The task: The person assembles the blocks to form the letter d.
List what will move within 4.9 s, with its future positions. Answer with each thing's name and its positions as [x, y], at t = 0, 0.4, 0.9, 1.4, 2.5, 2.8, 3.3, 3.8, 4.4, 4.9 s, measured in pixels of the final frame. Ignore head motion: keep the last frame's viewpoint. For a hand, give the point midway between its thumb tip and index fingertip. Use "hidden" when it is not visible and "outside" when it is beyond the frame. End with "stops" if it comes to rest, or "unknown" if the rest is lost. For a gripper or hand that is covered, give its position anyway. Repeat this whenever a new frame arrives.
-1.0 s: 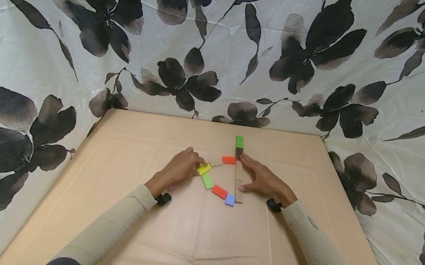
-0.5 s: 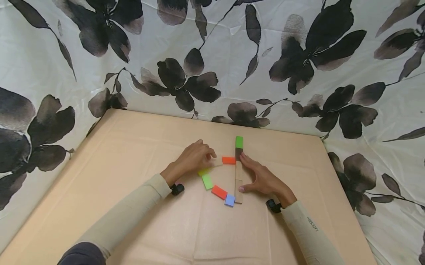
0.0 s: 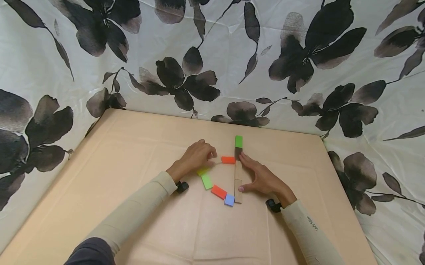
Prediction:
left hand: [214, 160] [203, 166] [203, 167] [203, 167] [211, 160] [211, 160] [211, 160] [218, 158] [224, 160] [224, 160]

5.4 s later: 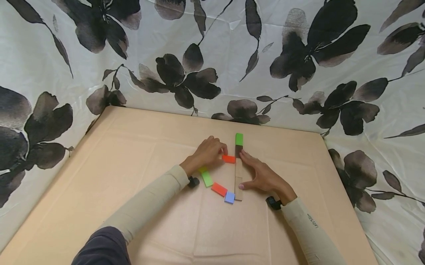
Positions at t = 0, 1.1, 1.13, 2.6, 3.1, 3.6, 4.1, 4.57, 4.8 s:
pink block: [173, 182] [173, 182] [173, 182] [197, 202] [214, 212] [234, 218] [239, 218] [240, 211] [240, 210]
left hand: [223, 158] [201, 158] [199, 158] [195, 206] [210, 214] [231, 220] [236, 219] [238, 212] [238, 210]

